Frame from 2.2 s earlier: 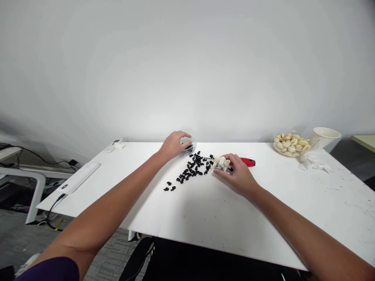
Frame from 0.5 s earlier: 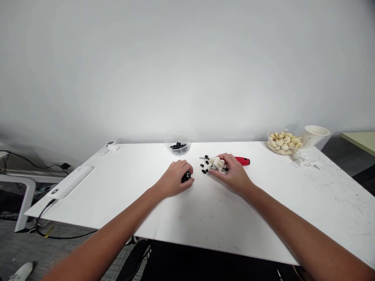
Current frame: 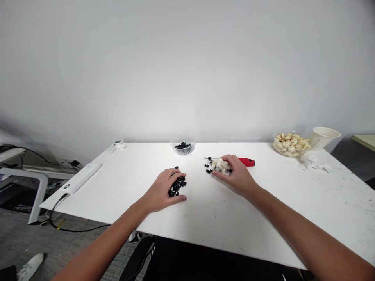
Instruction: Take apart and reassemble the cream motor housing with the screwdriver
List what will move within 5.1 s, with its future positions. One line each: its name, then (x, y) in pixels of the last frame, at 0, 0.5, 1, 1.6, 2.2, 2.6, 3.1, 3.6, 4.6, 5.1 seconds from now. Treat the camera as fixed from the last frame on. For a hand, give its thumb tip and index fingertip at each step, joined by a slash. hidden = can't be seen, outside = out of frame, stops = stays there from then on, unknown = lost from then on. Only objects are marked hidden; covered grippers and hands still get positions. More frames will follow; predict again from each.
cream motor housing: (220, 165) (219, 167) (219, 166) (219, 168) (219, 167) (224, 159) (227, 157) (226, 159) stops
handful of small black parts: (178, 185) (176, 179) (177, 177) (183, 138) hidden hidden hidden hidden hidden hidden
handful of small black parts: hidden hidden hidden (171, 179) (171, 179) (171, 179) (206, 169) (202, 173) (189, 173) (189, 178)
left hand: (187, 198)/(187, 177) (185, 180)/(180, 180) (182, 178)/(175, 183) (188, 132)/(184, 137) (176, 138)/(179, 134) (175, 187)/(177, 166) (208, 185)/(212, 163) (209, 174)/(206, 174) (196, 171)/(194, 171) (195, 175)/(191, 178)
right hand: (213, 172)/(220, 165) (213, 173)/(219, 165) (213, 174)/(218, 165) (212, 173)/(218, 166) (213, 173)/(218, 165) (218, 163)/(224, 159) (220, 162)/(226, 157) (219, 164)/(225, 157) stops

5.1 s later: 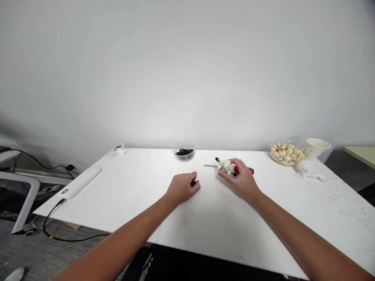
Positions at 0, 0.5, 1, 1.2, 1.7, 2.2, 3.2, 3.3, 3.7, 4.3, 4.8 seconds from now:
handful of small black parts: (193, 183) (195, 183) (192, 179) (183, 163) (178, 124) (182, 138) hidden hidden hidden hidden hidden
left hand: (196, 182)/(192, 185) (201, 182)/(195, 184) (201, 179)/(194, 182) (195, 161)/(188, 165) (188, 124)/(181, 129) (192, 141)/(185, 144) (193, 143)/(191, 152) (195, 143)/(190, 155) (196, 161)/(191, 156) (192, 161)/(190, 158) (191, 161)/(188, 159)

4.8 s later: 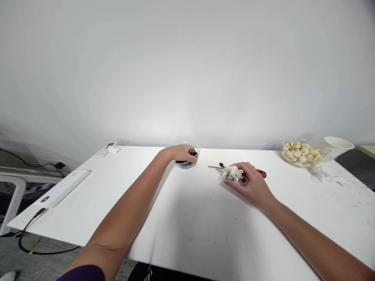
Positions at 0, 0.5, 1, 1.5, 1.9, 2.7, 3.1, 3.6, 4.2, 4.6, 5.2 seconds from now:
clear plastic bowl of black parts: (188, 157) (188, 159) (189, 159) (189, 158) (188, 158) (188, 159) (189, 163) (192, 173) stops
left hand: (194, 162)/(191, 160) (198, 165)/(197, 161) (202, 160)/(189, 161) (208, 165)/(192, 163) (203, 172)/(193, 164) (195, 171)/(195, 163) (206, 169)/(193, 169) (202, 167)/(191, 178) (192, 195)/(194, 179) (192, 189)/(191, 181) (196, 185)/(190, 179)

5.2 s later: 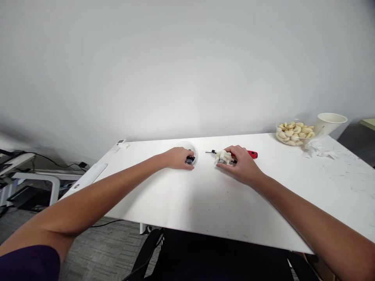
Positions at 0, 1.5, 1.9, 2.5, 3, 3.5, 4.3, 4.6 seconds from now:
cream motor housing: (223, 158) (221, 165) (221, 164) (216, 169) stops
clear plastic bowl of black parts: (186, 154) (183, 154) (182, 154) (189, 162) (191, 163) (191, 162) (192, 157) (193, 157)
left hand: (193, 168)/(187, 163) (190, 166)/(177, 138) (185, 158)/(172, 140) (191, 175)/(181, 143) (193, 169)/(183, 144) (192, 178)/(181, 143) (178, 155)/(177, 167) (178, 154)/(179, 160)
right hand: (217, 165)/(223, 157) (215, 173)/(220, 163) (216, 172)/(221, 162) (207, 188)/(198, 163) (207, 180)/(194, 177) (209, 176)/(198, 167) (204, 153)/(209, 160) (206, 151)/(209, 158)

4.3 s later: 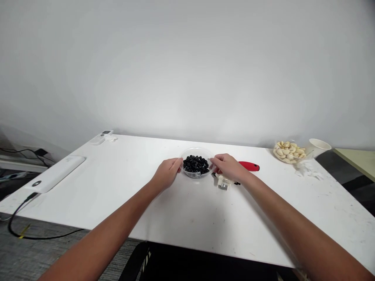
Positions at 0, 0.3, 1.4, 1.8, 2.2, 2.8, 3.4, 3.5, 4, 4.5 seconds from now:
clear plastic bowl of black parts: (196, 163) (197, 163) (231, 143) (265, 127) (278, 134) (283, 132) (265, 133) (245, 133) (187, 156) (181, 158)
left hand: (182, 159)/(178, 172) (182, 158)/(180, 165) (229, 159)/(212, 111) (269, 148)/(243, 91) (277, 158)/(252, 92) (281, 170)/(264, 83) (262, 153)/(247, 94) (243, 150)/(233, 106) (190, 167)/(180, 141) (187, 172)/(175, 139)
right hand: (210, 160)/(213, 168) (211, 158)/(213, 166) (248, 152)/(257, 113) (286, 145)/(311, 92) (300, 157)/(343, 93) (297, 161)/(369, 84) (275, 154)/(308, 102) (250, 152)/(276, 109) (203, 161)/(199, 145) (173, 154)/(183, 160)

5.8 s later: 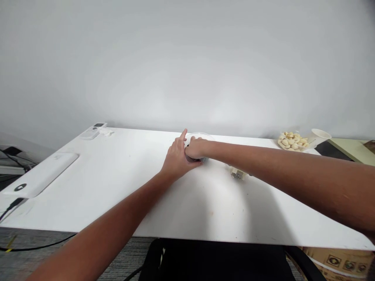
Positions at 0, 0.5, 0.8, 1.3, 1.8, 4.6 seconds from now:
clear plastic bowl of black parts: (196, 150) (199, 151) (199, 152) (200, 153) (201, 153) (204, 156)
left hand: (202, 164)/(186, 130) (202, 165)/(187, 130) (203, 166)/(187, 130) (204, 169)/(186, 131) (205, 170)/(186, 133) (205, 170)/(193, 137)

